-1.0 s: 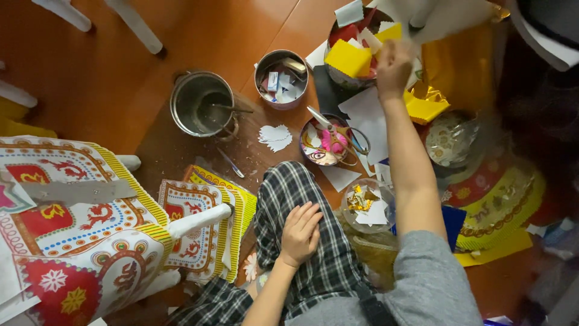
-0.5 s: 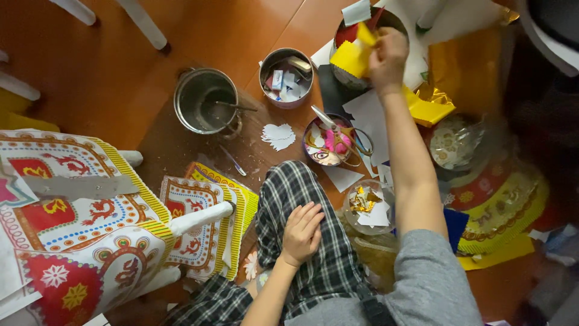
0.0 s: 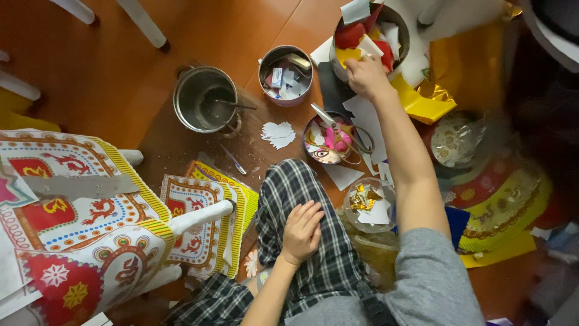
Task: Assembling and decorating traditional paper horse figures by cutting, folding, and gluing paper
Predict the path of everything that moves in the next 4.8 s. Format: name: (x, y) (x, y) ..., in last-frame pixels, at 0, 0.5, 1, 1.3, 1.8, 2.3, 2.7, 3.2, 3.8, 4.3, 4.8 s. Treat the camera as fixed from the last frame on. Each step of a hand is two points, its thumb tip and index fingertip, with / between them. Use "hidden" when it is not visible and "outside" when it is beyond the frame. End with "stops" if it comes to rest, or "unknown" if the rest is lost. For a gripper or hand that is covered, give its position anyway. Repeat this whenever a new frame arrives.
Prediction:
pointed white paper piece: hidden hidden hidden (422, 46) (420, 18) (285, 176) (250, 256) (230, 258) (224, 254) (224, 253) (234, 254)
thin dark glue brush: (235, 104) (235, 104) (235, 104) (235, 104) (235, 104) (235, 104) (235, 104) (235, 104) (252, 168) (251, 260) (277, 184)
left hand: (318, 223)/(324, 213) (318, 224)/(324, 213) (317, 224)/(322, 213) (316, 224)/(323, 213) (318, 221)/(323, 214) (279, 220)/(285, 205) (252, 267)/(257, 261) (232, 263)/(240, 257) (236, 262)/(228, 252) (238, 263)/(226, 252) (243, 266)/(234, 253)
right hand: (348, 67)/(349, 71) (331, 68)/(344, 72) (381, 40)/(377, 41) (401, 43)/(401, 44) (408, 31)/(411, 34) (304, 176)/(305, 173) (249, 236)/(243, 240) (232, 146)/(224, 134) (237, 167)/(231, 163) (280, 272)/(268, 267) (281, 218)/(264, 204)

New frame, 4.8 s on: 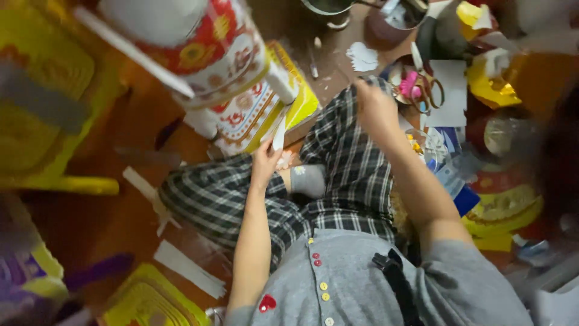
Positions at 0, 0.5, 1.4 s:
thin dark glue brush: (361, 81) outside outside
right hand: (363, 102)/(352, 85) (354, 59)/(364, 45) (420, 148)/(424, 149)

